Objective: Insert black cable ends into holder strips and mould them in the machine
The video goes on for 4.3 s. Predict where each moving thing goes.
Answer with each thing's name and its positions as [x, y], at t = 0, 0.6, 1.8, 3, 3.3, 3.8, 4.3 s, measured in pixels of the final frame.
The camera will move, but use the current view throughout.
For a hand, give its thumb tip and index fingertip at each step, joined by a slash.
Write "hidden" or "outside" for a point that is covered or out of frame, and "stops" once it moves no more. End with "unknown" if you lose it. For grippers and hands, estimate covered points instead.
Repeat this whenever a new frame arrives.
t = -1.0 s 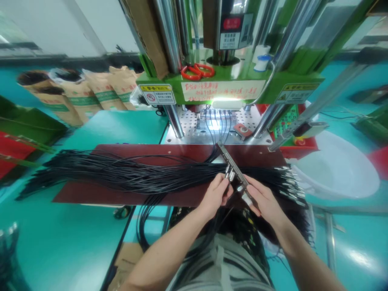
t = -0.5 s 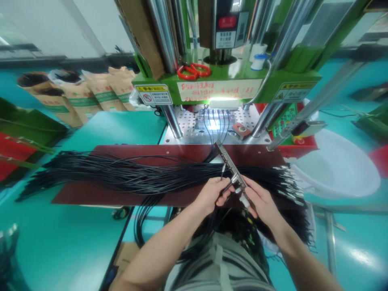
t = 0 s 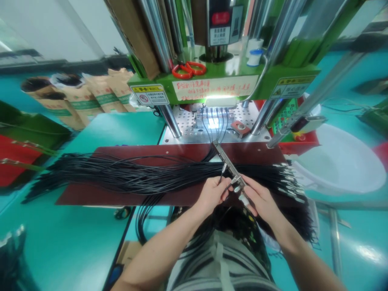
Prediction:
small bunch of black cables with metal plugs: [215, 221] [218, 219] [218, 217] [216, 214] [215, 212] [217, 214] [216, 216]
left hand: [232, 177]/[231, 189] [230, 180]/[229, 192] [231, 174]/[231, 177] [222, 164]/[216, 172] [221, 164]/[215, 172] [214, 160]/[217, 168] [215, 163]/[214, 173]

